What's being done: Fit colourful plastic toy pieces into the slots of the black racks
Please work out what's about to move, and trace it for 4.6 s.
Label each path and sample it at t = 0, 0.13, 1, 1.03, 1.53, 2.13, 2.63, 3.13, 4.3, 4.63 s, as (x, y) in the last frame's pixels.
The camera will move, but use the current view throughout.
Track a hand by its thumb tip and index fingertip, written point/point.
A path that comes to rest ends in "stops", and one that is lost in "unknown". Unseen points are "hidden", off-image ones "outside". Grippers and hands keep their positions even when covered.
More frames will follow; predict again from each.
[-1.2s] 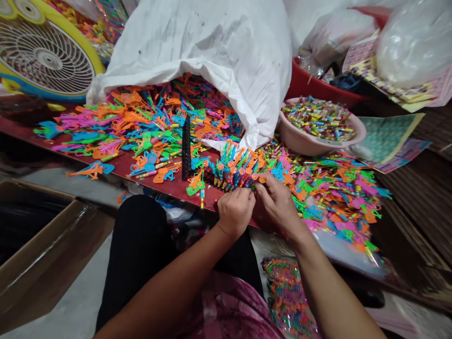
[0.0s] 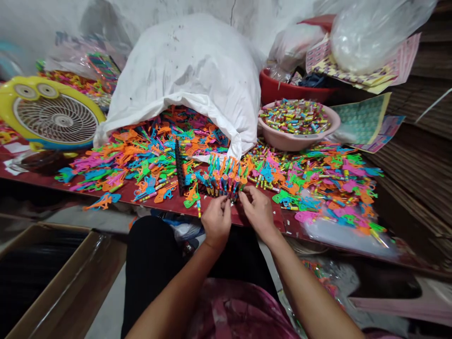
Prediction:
bunch of orange and green toy pieces: (242, 182) (242, 182) (253, 185) (252, 185) (251, 186) stops
left hand: (227, 200)/(226, 196) (215, 198)/(209, 192) (222, 195)/(203, 179) (222, 195)/(203, 179) (220, 196)/(202, 178) (220, 197)/(205, 177) (219, 197)/(205, 177) (220, 197)/(206, 178) (220, 197)/(208, 179) (219, 197)/(205, 176)
right hand: (241, 192)/(239, 194) (240, 192)/(239, 193) (248, 193)/(250, 201) (247, 193)/(249, 201) unknown

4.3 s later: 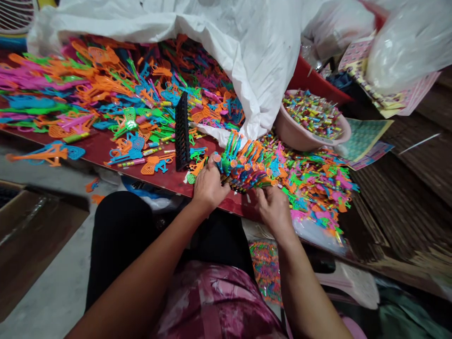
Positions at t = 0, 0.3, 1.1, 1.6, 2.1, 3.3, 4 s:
left hand: (226, 182)/(215, 157) (225, 182)/(213, 154) (252, 203)/(252, 186) (251, 195)/(253, 185) (248, 194)/(251, 185) (247, 192)/(248, 184) (245, 182)/(226, 162)
right hand: (258, 188)/(259, 200) (258, 189)/(258, 201) (262, 188)/(265, 200) (261, 187)/(262, 196) (260, 186)/(260, 195) (265, 182)/(262, 186) (261, 179)/(260, 183)

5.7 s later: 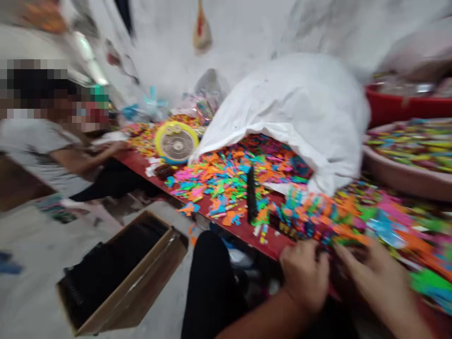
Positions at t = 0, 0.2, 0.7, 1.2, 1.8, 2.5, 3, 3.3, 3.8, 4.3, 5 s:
left hand: (322, 258)/(319, 249) (320, 254)/(315, 247) (326, 257)/(323, 249) (323, 257)/(322, 257) (329, 257)/(331, 246) (318, 236)/(301, 208) (322, 218)/(331, 224) (324, 220)/(338, 224) (323, 218)/(337, 221) (320, 215)/(331, 222) (321, 216)/(328, 221)
right hand: (333, 247)/(341, 251) (334, 243)/(340, 244) (345, 241)/(347, 251) (344, 240)/(354, 258) (343, 235)/(341, 242) (342, 235)/(342, 246) (340, 235)/(340, 243) (339, 238)/(336, 242) (356, 244)/(376, 271) (348, 239)/(356, 259) (350, 244)/(349, 259)

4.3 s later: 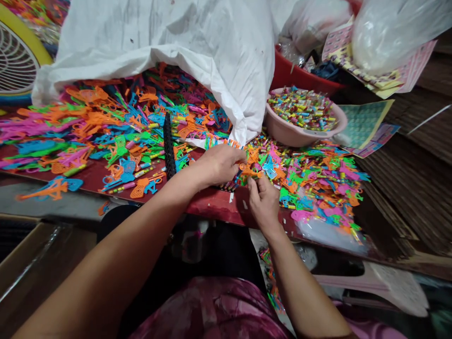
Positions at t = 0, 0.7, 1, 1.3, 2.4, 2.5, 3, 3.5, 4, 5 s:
bunch of orange and green toy pieces: (249, 172) (251, 176) (252, 177) (251, 178) (251, 172) (252, 174) (250, 171) (253, 177) (250, 174) (260, 185)
right hand: (251, 179)/(254, 192) (252, 183)/(250, 194) (253, 185)/(251, 195) (252, 185)/(251, 194) (252, 180)/(251, 193) (253, 181)/(252, 194) (249, 176)/(248, 185) (255, 183)/(263, 198) (251, 184)/(249, 193) (265, 193)/(266, 206)

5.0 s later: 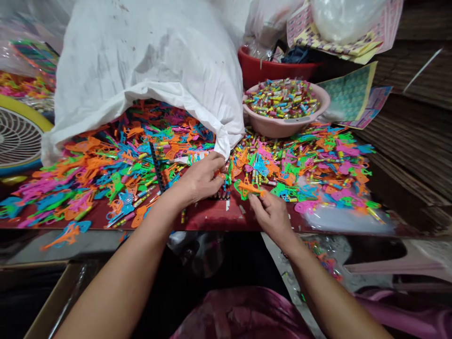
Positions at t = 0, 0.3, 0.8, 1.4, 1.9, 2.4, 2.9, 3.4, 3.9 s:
black rack filled with colourful toys: (208, 186) (208, 187) (206, 187) (207, 188) (207, 188) (208, 188) (208, 187) (206, 186) (198, 185)
bunch of orange and green toy pieces: (246, 188) (238, 187) (235, 178) (232, 179) (233, 183) (233, 184) (236, 182) (251, 178) hidden
left hand: (220, 177)/(225, 177) (220, 177)/(223, 178) (218, 176)/(222, 178) (220, 175)/(224, 177) (219, 175)/(222, 177) (219, 174)/(223, 177) (219, 175)/(224, 177) (220, 176)/(225, 176) (164, 179)/(171, 170)
right hand: (251, 196)/(256, 209) (240, 193)/(243, 204) (238, 185)/(237, 195) (233, 186)/(239, 196) (232, 190)/(235, 197) (234, 192)/(241, 202) (236, 189)/(243, 200) (253, 183)/(253, 199) (250, 181)/(251, 173)

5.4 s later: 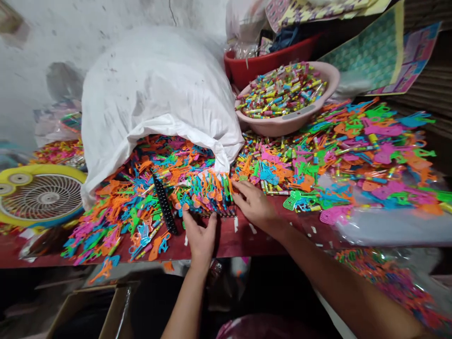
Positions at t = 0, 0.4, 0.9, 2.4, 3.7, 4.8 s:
bunch of orange and green toy pieces: hidden hidden hidden (258, 208) (256, 211) (248, 208)
left hand: (215, 211)/(189, 200) (213, 213)/(198, 205) (218, 218)/(198, 205) (263, 219)/(264, 223) (253, 219)/(253, 218) (248, 218)/(251, 216)
right hand: (236, 192)/(228, 184) (235, 193)/(225, 183) (264, 197)/(268, 197) (269, 230)/(271, 231) (254, 219)/(255, 217) (251, 213)/(257, 229)

